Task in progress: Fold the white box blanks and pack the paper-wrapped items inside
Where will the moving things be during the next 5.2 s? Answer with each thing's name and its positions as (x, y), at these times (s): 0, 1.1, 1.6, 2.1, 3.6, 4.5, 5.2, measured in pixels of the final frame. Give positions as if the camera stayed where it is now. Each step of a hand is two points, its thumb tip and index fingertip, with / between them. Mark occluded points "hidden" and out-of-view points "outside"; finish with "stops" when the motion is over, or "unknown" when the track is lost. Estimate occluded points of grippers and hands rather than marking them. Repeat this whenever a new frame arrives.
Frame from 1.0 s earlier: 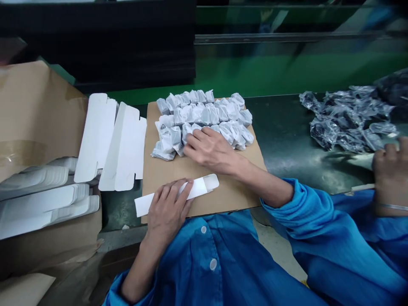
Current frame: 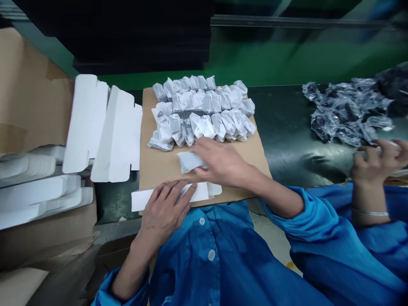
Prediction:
white cardboard box: (173, 196) (180, 189) (233, 167) (285, 145) hidden hidden hidden
white cardboard box: (113, 136) (113, 136) (113, 136) (111, 130) (207, 194) (191, 201) (198, 198)
paper-wrapped item: (191, 161) (221, 181) hidden hidden hidden hidden hidden
left hand: (188, 198)/(195, 184) (199, 195)/(213, 194) (176, 172)/(167, 151) (93, 141)/(87, 140) (166, 189)/(165, 186) (205, 195)/(189, 178) (210, 194)/(181, 165)
right hand: (198, 165)/(193, 157) (223, 188)/(211, 169) unknown

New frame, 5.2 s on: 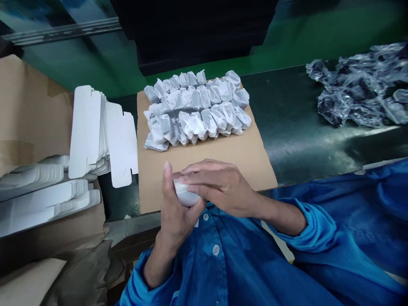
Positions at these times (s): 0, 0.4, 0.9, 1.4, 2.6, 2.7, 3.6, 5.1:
white cardboard box: (187, 196) (192, 206) (181, 181) (182, 179) (184, 182) (184, 183) (306, 139) hidden
white cardboard box: (122, 144) (122, 144) (122, 144) (122, 144) (122, 144) (122, 144) (122, 141) (206, 145)
paper-wrapped item: (243, 117) (243, 117) (243, 117) (239, 116) (222, 179) (219, 179) hidden hidden
left hand: (203, 191)/(165, 165) (204, 201)/(188, 168) (176, 177)/(152, 159) (192, 185)/(188, 166) (206, 190)/(217, 191) (206, 191)/(216, 192) (119, 170)/(102, 164) (141, 194)/(134, 165)
right hand: (189, 189)/(179, 185) (198, 199)/(188, 194) (194, 186)/(184, 175) (234, 118)/(232, 107) (234, 184)/(226, 175) (227, 184)/(218, 174) (301, 110)/(302, 97) (216, 165)/(215, 140)

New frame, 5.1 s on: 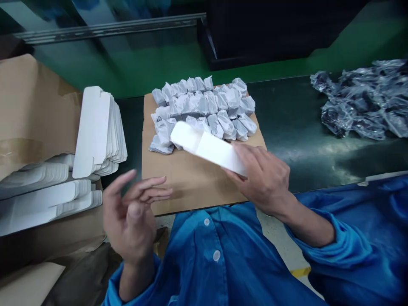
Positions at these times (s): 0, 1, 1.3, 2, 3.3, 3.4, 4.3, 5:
white cardboard box: (214, 150) (191, 204) (195, 208) (192, 198) (186, 197) (185, 193) (179, 186) (176, 188)
paper-wrapped item: (249, 125) (249, 125) (249, 125) (249, 125) (239, 129) (239, 127) (226, 152) (212, 186)
left hand: (150, 198)/(144, 168) (203, 198)/(187, 184) (204, 194)/(190, 181) (201, 194)/(180, 177) (168, 170)/(149, 161) (163, 166)/(146, 157) (197, 196)/(212, 183) (197, 195)/(208, 199)
right hand: (223, 171)/(224, 147) (211, 159)/(202, 159) (191, 190)/(191, 177) (188, 171)/(184, 171) (222, 141)/(223, 121) (230, 129)/(232, 115) (232, 157)/(225, 153) (225, 191)/(217, 177)

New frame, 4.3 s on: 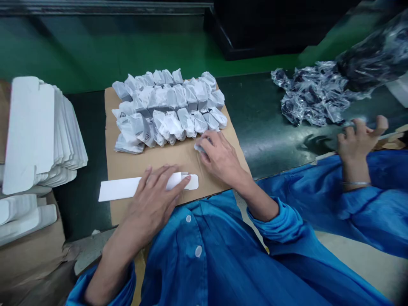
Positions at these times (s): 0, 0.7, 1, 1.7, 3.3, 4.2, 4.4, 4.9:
white cardboard box: (145, 186) (142, 189) (136, 192) (373, 106) stops
white cardboard box: (29, 134) (29, 134) (29, 134) (16, 119) (185, 137) (171, 200) (171, 197) (171, 194)
paper-wrapped item: (201, 147) (190, 181) hidden hidden hidden hidden hidden hidden
left hand: (172, 194)/(187, 179) (172, 193)/(184, 195) (172, 190)/(181, 186) (47, 158)/(44, 149) unknown
right hand: (204, 151)/(198, 147) (199, 185)/(192, 172) (178, 190)/(170, 162) (202, 152)/(193, 140) (198, 167)/(200, 141) (166, 179)/(170, 169) (168, 180)/(171, 175) (174, 188)/(166, 180)

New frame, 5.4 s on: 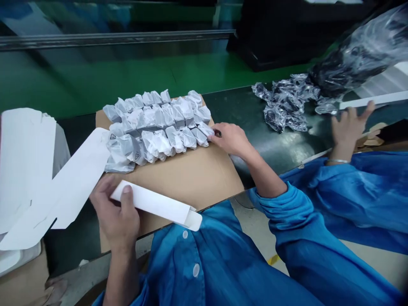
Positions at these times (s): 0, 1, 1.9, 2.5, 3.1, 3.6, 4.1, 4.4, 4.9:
white cardboard box: (150, 206) (146, 198) (149, 202) (143, 201) (228, 157) (244, 155) (244, 155) hidden hidden
white cardboard box: (64, 187) (64, 187) (64, 187) (64, 187) (73, 174) (75, 156) (149, 207) (170, 205) (165, 166)
paper-wrapped item: (207, 130) (217, 171) (215, 161) (183, 189) hidden hidden hidden hidden hidden
paper-wrapped item: (200, 137) (216, 151) (198, 138) stops
right hand: (210, 134)/(210, 130) (218, 174)/(214, 161) (221, 165)/(211, 153) (188, 195)/(180, 171) (237, 132)/(234, 117) (143, 209)/(147, 159) (168, 223)/(142, 173) (176, 212)/(162, 187) (176, 191)/(170, 163)

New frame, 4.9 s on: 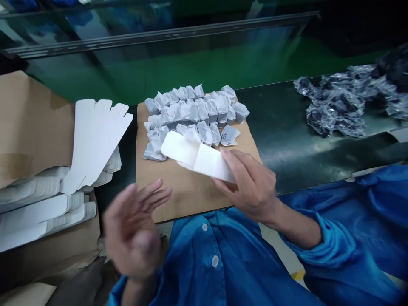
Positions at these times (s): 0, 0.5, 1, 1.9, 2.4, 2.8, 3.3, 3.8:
white cardboard box: (204, 159) (188, 208) (195, 205) (207, 214) (208, 208) (181, 191) (174, 193) (174, 192)
paper-wrapped item: (229, 135) (229, 135) (229, 135) (229, 135) (229, 135) (228, 136) (234, 144) (229, 178)
left hand: (156, 223)/(139, 178) (198, 201)/(185, 183) (205, 195)/(170, 169) (210, 198)/(197, 170) (215, 190)/(205, 171) (158, 178)/(142, 164) (196, 197)/(193, 179) (192, 196)/(211, 191)
right hand: (213, 185)/(213, 156) (201, 203)/(190, 190) (190, 190)/(192, 179) (206, 194)/(199, 199) (206, 191)/(201, 188) (237, 140)/(223, 132) (232, 153)/(241, 136) (237, 180)/(229, 168)

